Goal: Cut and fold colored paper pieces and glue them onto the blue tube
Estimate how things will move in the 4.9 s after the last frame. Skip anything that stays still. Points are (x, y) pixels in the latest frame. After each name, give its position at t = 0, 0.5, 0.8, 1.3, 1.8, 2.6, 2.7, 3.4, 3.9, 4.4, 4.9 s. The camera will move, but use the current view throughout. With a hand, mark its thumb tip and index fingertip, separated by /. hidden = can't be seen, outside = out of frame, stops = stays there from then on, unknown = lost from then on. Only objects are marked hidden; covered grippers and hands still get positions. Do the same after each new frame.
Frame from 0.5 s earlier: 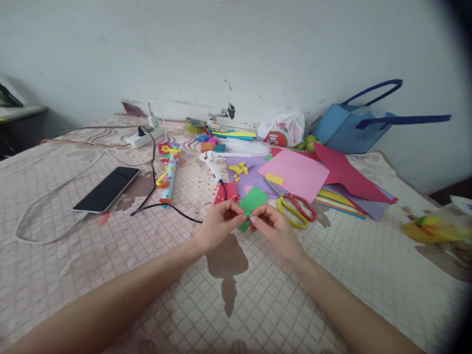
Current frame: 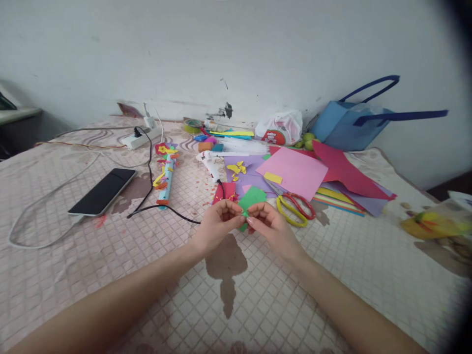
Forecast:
left hand: (248, 219)/(241, 212) (248, 218)/(244, 221) (249, 219)/(243, 222) (247, 219)/(243, 221) (248, 220)/(243, 215) (249, 224)/(245, 221) (249, 223)/(245, 221) (250, 224)/(244, 218) (251, 225)/(245, 218) (250, 223)/(243, 226) (249, 221)/(244, 222)
right hand: (249, 218)/(250, 213) (249, 216)/(250, 220) (249, 217)/(249, 222) (251, 215)/(248, 221) (252, 217)/(251, 221) (251, 219)/(251, 223) (251, 219)/(251, 223) (251, 219)/(251, 225) (252, 217)/(253, 223) (252, 216)/(251, 224) (249, 221)/(250, 227)

